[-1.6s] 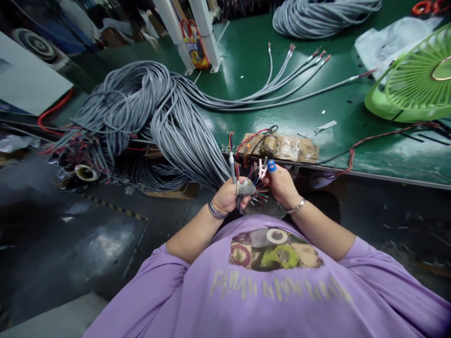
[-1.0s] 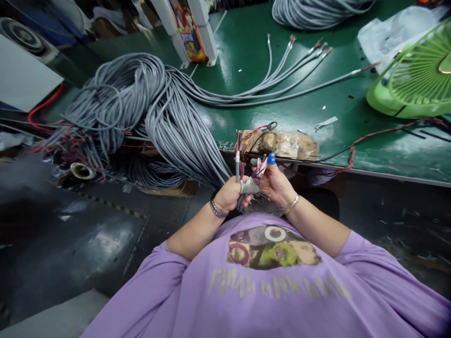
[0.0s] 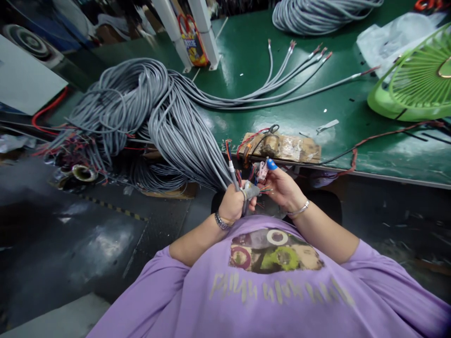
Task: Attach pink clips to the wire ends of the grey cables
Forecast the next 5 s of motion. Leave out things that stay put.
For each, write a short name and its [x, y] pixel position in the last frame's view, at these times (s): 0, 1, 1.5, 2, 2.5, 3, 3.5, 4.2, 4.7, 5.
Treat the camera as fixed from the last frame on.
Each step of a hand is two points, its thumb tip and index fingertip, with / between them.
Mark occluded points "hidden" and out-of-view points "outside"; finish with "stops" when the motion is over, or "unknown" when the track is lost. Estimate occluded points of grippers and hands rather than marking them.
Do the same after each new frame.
left hand: [262, 186]/[255, 194] [260, 188]/[254, 195] [263, 185]/[255, 192] [258, 191]/[253, 197] [260, 185]/[254, 190] [263, 184]/[256, 192] [260, 189]/[256, 196] [265, 196]/[258, 205] [261, 195]/[258, 202] [253, 189]/[252, 194]
right hand: [268, 156]/[261, 168] [267, 158]/[260, 170] [269, 154]/[261, 166] [278, 154]/[262, 169] [271, 156]/[262, 167] [270, 159]/[259, 167] [277, 157]/[261, 170] [259, 189]/[258, 191] [256, 189]/[258, 189] [253, 185]/[258, 188]

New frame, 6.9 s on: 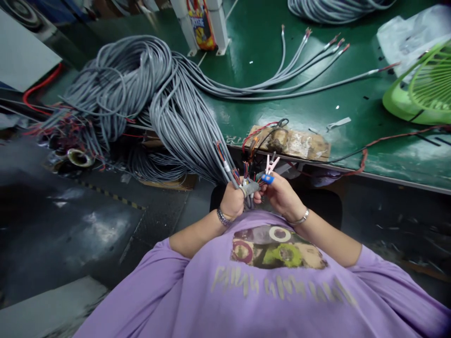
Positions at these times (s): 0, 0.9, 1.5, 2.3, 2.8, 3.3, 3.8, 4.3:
left hand: [260, 183]/[255, 189] [273, 184]/[265, 187] [269, 185]/[262, 189] [272, 181]/[265, 189] [266, 185]/[261, 189] [268, 182]/[262, 187] [263, 187]/[260, 192] [268, 191]/[262, 198]
right hand: [263, 177]/[265, 182] [279, 149]/[262, 163] [279, 153]/[268, 163] unknown

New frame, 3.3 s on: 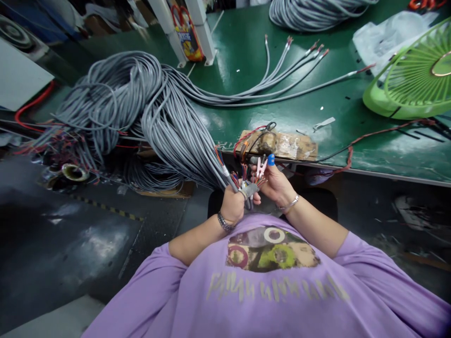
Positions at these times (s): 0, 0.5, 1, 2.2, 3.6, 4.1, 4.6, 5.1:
left hand: [259, 184]/[255, 190] [255, 190]/[252, 195] [261, 194]/[255, 201] [248, 185]/[246, 190] [264, 181]/[258, 190] [258, 186]/[254, 193] [263, 186]/[259, 191] [263, 183]/[258, 191]
right hand: [269, 152]/[257, 164] [271, 166]/[257, 179] [256, 187]/[254, 187] [251, 186]/[255, 187] [272, 152]/[253, 171] [276, 150]/[257, 166] [269, 152]/[252, 169] [267, 152]/[252, 168]

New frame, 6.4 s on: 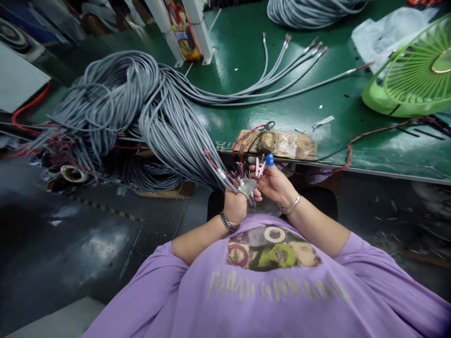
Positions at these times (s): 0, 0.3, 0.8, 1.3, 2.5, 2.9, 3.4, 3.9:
left hand: [256, 180]/[254, 188] [259, 183]/[258, 191] [254, 187]/[254, 198] [264, 197]/[259, 204] [261, 182]/[257, 190] [264, 184]/[259, 192] [256, 183]/[255, 190] [260, 181]/[259, 190]
right hand: [268, 152]/[250, 169] [267, 153]/[250, 169] [272, 162]/[258, 178] [258, 188]/[256, 188] [268, 153]/[255, 166] [269, 152]/[252, 164] [269, 151]/[256, 167] [268, 151]/[252, 168]

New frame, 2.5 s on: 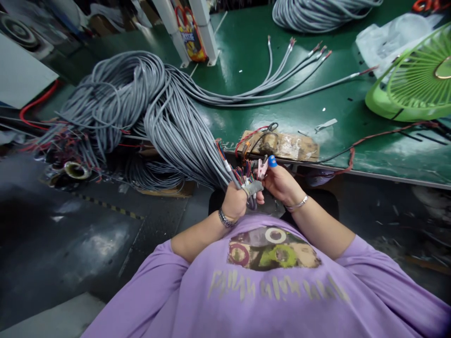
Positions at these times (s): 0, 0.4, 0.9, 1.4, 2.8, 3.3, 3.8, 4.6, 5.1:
bundle of grey cables: [167, 115] [169, 114] [169, 114] [169, 114] [168, 113] [170, 111] [166, 116] [156, 119] [159, 120]
left hand: [263, 182]/[260, 190] [266, 184]/[261, 191] [259, 183]/[258, 190] [263, 181]/[261, 190] [256, 185]/[257, 187] [256, 185]/[256, 188] [257, 187]/[257, 186] [260, 212]/[258, 176] [259, 213]/[261, 212]

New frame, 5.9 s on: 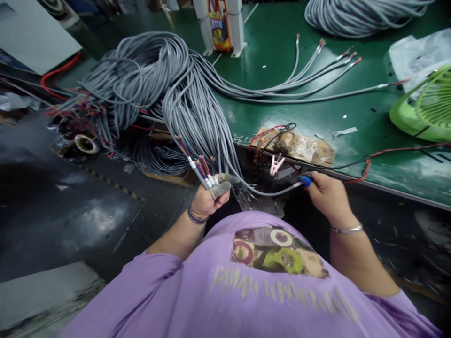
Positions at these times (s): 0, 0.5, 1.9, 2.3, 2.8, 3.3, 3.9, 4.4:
left hand: [229, 183]/[236, 183] [263, 189]/[266, 184] [258, 185]/[254, 193] [263, 199]/[255, 200] [255, 185]/[252, 193] [253, 181]/[251, 187] [255, 183]/[252, 190] [252, 181]/[250, 186]
right hand: [303, 180]/[305, 188] [260, 191]/[258, 196] [261, 185]/[258, 183] [258, 187]/[261, 188] [258, 182]/[261, 185] [258, 186]/[263, 190] [262, 180]/[263, 182] [271, 179]/[273, 185]

